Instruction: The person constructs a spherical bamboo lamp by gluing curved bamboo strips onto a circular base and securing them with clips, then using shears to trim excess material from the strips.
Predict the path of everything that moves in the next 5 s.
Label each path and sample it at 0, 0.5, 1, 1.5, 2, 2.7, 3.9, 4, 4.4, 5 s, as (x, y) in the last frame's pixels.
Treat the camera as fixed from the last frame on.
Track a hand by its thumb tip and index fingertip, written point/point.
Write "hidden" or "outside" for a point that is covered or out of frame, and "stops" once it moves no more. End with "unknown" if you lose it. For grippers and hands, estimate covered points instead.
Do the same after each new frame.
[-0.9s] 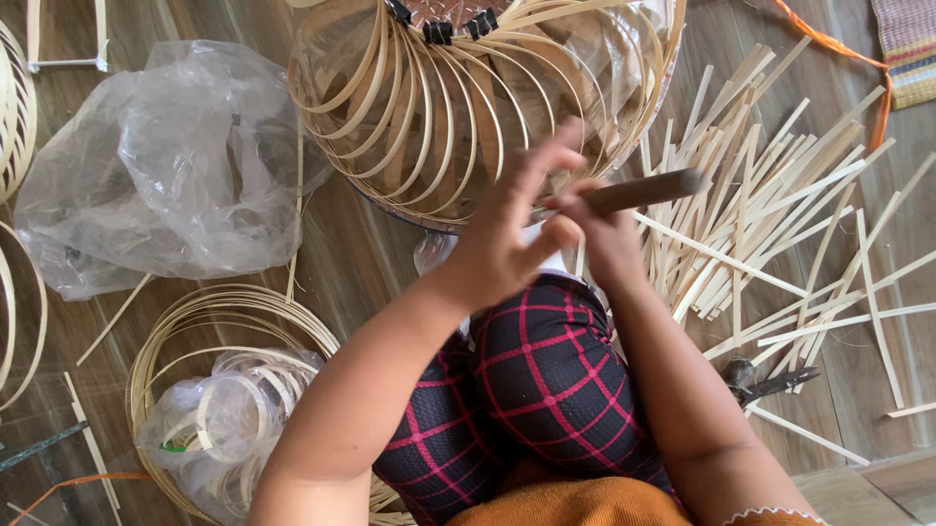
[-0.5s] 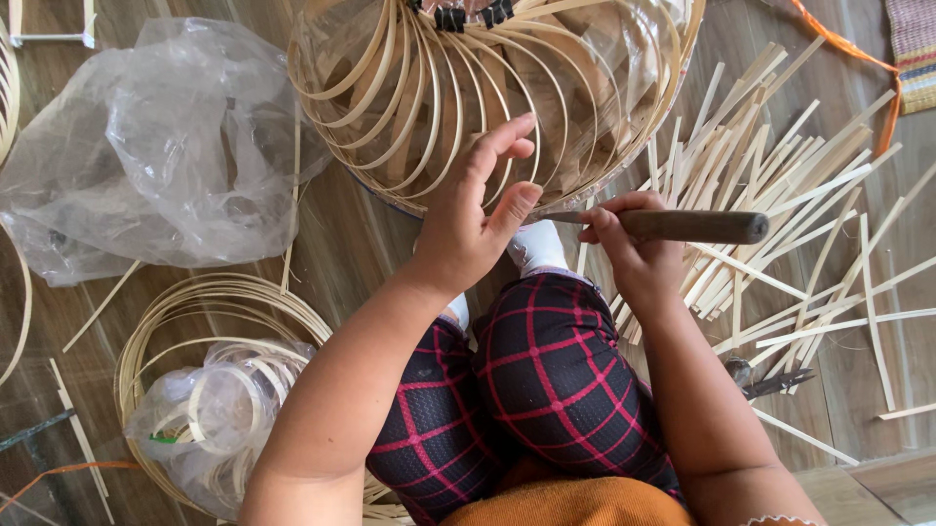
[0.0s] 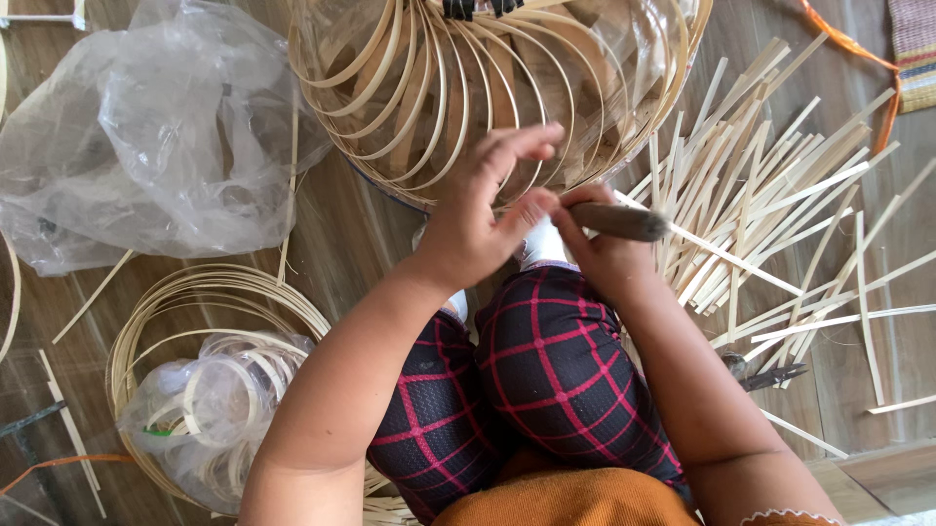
wooden-handled knife: (597, 218) (668, 260) (703, 174) (723, 147) (593, 149) (649, 225) (675, 237) (656, 262) (637, 280) (636, 295)
long bamboo strip: hidden outside outside (652, 52) (665, 45) (668, 51) hidden hidden hidden hidden
left hand: (559, 201)/(557, 131) (605, 279)/(637, 286) (583, 191)/(615, 183) (587, 173)/(618, 161) (591, 160)/(614, 141) (671, 240)/(704, 226) (510, 239)/(534, 206) (507, 240)/(531, 204) (507, 243)/(547, 201) (490, 266)/(519, 208)
right hand: (560, 218)/(570, 209) (600, 192)/(590, 165) (726, 65)/(766, 14) (625, 189)/(622, 187) (591, 183)/(595, 180) (588, 188)/(590, 177) (647, 239)/(646, 245) (631, 264)/(639, 269) (625, 271)/(643, 262) (606, 243)/(615, 232)

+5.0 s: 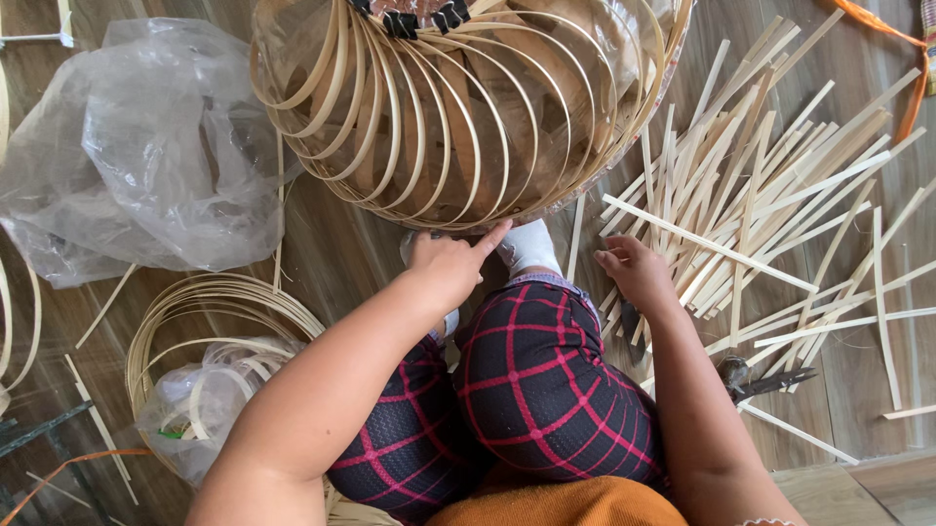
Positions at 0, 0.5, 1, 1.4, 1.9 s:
round bamboo lamp frame on mold: (468, 66) (480, 60) (469, 36) (465, 67) (461, 93)
left hand: (479, 279)/(508, 221) (417, 205)/(413, 185) (441, 213)/(349, 141) (384, 158)/(286, 106) (387, 164)/(307, 103)
right hand: (599, 254)/(610, 242) (670, 113)/(649, 116) (656, 113)/(643, 93) (590, 234)/(576, 233) (599, 225)/(589, 212)

